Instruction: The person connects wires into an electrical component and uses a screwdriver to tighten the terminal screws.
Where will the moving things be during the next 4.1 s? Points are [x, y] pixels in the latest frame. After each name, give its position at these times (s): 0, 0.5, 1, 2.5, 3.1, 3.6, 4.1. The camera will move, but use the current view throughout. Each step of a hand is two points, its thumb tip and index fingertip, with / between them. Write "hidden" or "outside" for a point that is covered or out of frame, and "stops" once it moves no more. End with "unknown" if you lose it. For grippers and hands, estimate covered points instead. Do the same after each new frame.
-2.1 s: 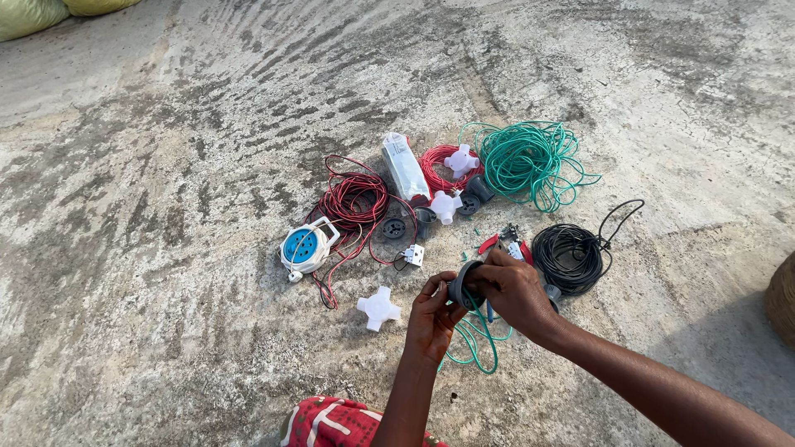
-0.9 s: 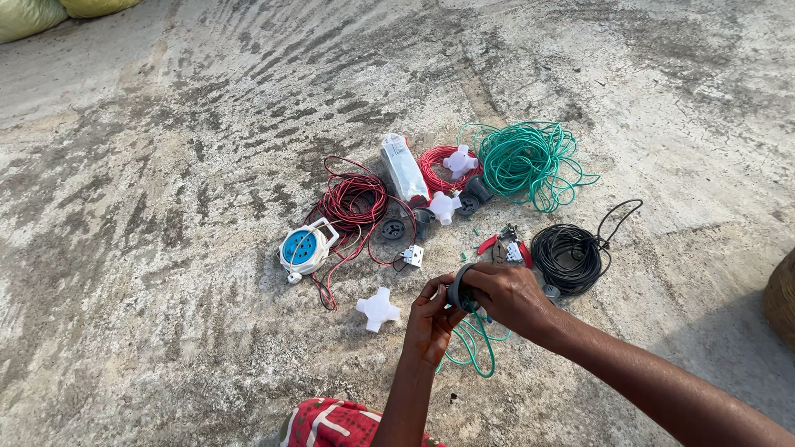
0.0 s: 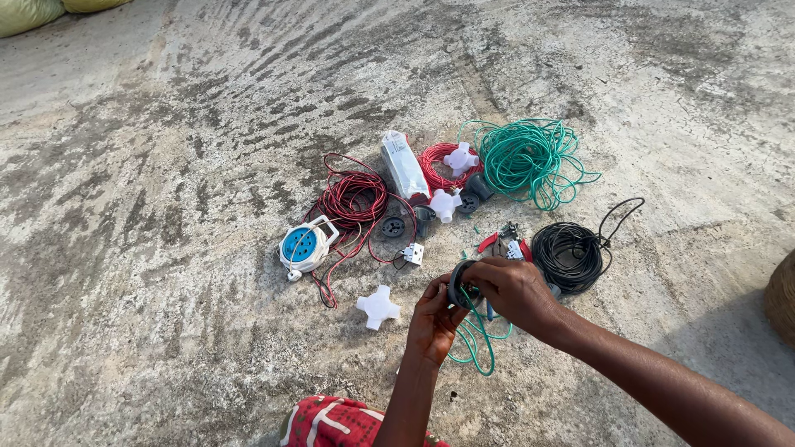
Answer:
short green wire: [477, 341] [459, 332] [461, 333] [480, 347] [482, 348] [481, 350] [477, 353]
yellow screwdriver: hidden [529, 342] [522, 339] hidden hidden [551, 306] [538, 289]
left hand: [440, 285]/[448, 277] [425, 273]/[433, 267] [421, 281]/[430, 273] [439, 290]/[449, 283] [443, 291]/[452, 285] [449, 297]/[458, 286] [448, 303]/[453, 289]
right hand: [475, 282]/[465, 273] [490, 295]/[480, 294] [487, 295]/[474, 288] [475, 297]/[468, 287] [475, 295]/[471, 283] [484, 298]/[474, 290] [474, 310]/[467, 302]

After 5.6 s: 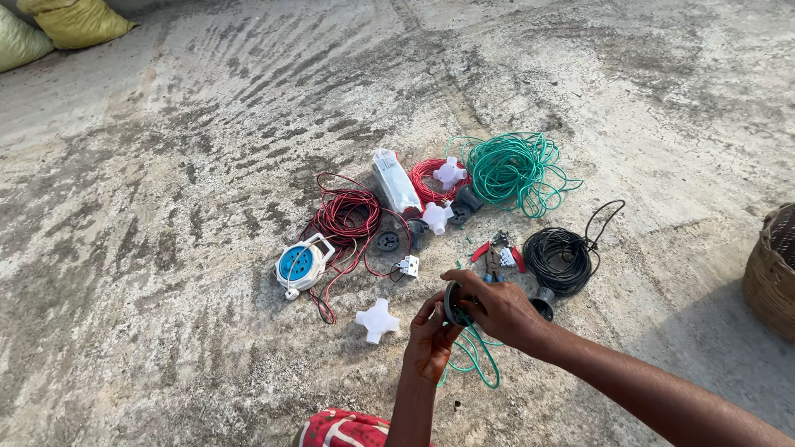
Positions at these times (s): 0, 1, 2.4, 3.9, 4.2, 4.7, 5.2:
dark grey lamp holder: [456, 303] [422, 281] [428, 280] stops
short green wire: [476, 354] [442, 320] [436, 320] [426, 319] [427, 321] stops
left hand: [438, 308]/[444, 295] [408, 289]/[413, 276] [410, 281]/[419, 276] stops
right hand: [463, 305]/[448, 272] [489, 262]/[482, 245] [420, 273]/[421, 268] [420, 275]/[416, 267] [425, 278]/[422, 270] stops

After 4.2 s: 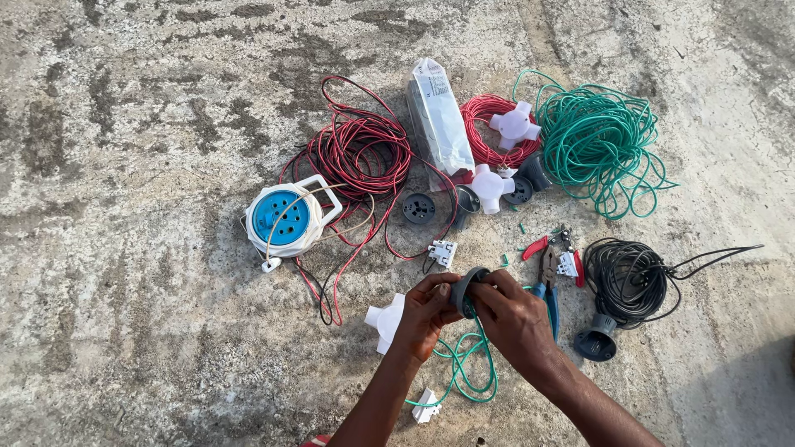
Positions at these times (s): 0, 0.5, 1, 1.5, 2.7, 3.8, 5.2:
short green wire: [470, 363] [471, 364] [473, 365] [474, 361] [483, 347] [480, 349] [475, 352]
yellow screwdriver: hidden hidden hidden hidden [552, 275] [510, 306] [503, 306]
left hand: [443, 289]/[454, 278] [445, 291]/[455, 282] [447, 293]/[457, 283] [445, 293]/[456, 285] [436, 288]/[445, 276] [438, 281]/[457, 279] [445, 287]/[466, 292]
right hand: [476, 301]/[473, 289] [476, 302]/[475, 291] [477, 301]/[474, 293] [475, 302]/[480, 293] [558, 282]/[557, 246] [518, 315]/[511, 289] [514, 314]/[512, 298]

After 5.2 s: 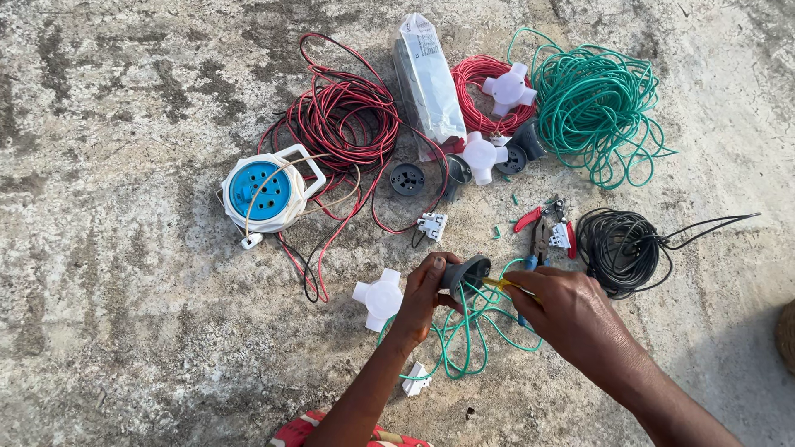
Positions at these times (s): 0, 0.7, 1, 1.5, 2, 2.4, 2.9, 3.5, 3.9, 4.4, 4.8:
dark grey lamp holder: [466, 277] [459, 285] [460, 284] [463, 284] [461, 283] [461, 282] [453, 278] [397, 244] [407, 246] [420, 253] [432, 256]
short green wire: [467, 328] [462, 325] [462, 326] [462, 326] [463, 326] [463, 326] [461, 333] [451, 323] [450, 324] [445, 328] [453, 325]
yellow screwdriver: [499, 284] [479, 289] [489, 290] [488, 288] [487, 288] [495, 288] [504, 291] [500, 268] [473, 265] [471, 272] [471, 272]
left hand: [437, 262]/[458, 267] [434, 261]/[451, 274] [436, 260]/[452, 274] [439, 261]/[453, 275] [437, 260]/[451, 274] [437, 258]/[454, 272] [424, 258]/[436, 261] [372, 247]/[389, 244] [383, 248]/[399, 250] [390, 249]/[408, 247] [401, 247]/[420, 242]
right hand: [510, 293]/[508, 275] [497, 307]/[485, 288] [521, 302]/[488, 289] [504, 304]/[495, 281] [527, 318]/[485, 271] [509, 304]/[504, 278] [483, 295]/[480, 291] [482, 286]/[477, 284] [468, 281]/[483, 255] [436, 279]/[439, 278] [475, 284]/[467, 272]

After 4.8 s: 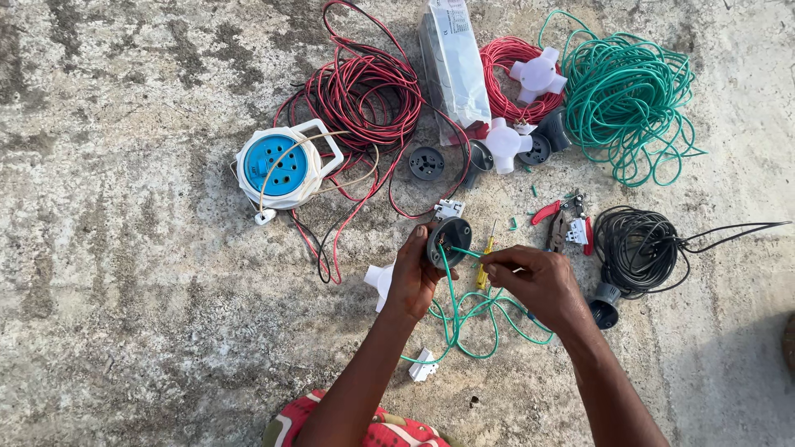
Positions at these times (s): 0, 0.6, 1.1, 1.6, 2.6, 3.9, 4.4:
dark grey lamp holder: [448, 242] [464, 256] [465, 255] [465, 253] [463, 250] [455, 239] [470, 246]
short green wire: [466, 313] [466, 323] [467, 321] [468, 320] [470, 320] [473, 319] [472, 328]
left hand: [417, 230]/[437, 227] [435, 236]/[456, 239] [438, 236]/[458, 239] [441, 237]/[459, 241] [439, 235]/[458, 237] [425, 217]/[447, 217] [436, 220]/[461, 224]
right hand: [492, 273]/[484, 260] [474, 258]/[471, 246] [475, 260]/[471, 246] [477, 260]/[471, 248] [472, 260]/[470, 243] [504, 262]/[488, 252] [490, 259]/[486, 244]

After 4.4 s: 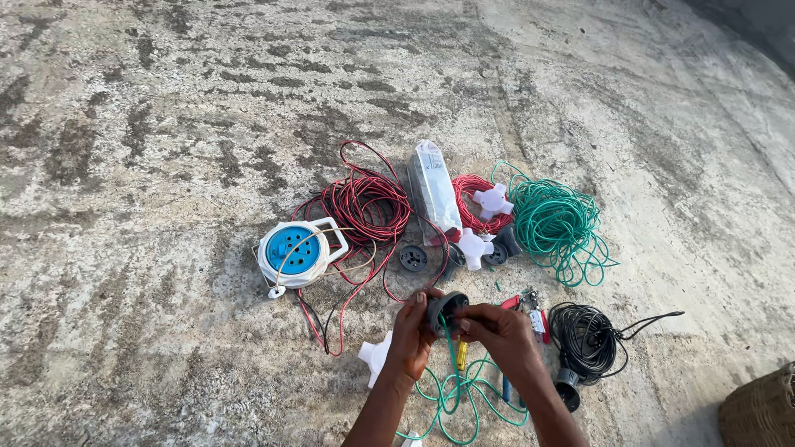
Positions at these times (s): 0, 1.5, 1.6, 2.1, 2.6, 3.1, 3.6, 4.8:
right hand: [465, 322]/[459, 311] [460, 315]/[458, 301] [465, 314]/[464, 302] [460, 312]/[459, 300] [459, 312]/[459, 301] [461, 314]/[461, 303] [457, 316]/[461, 307] [490, 321]/[478, 318]

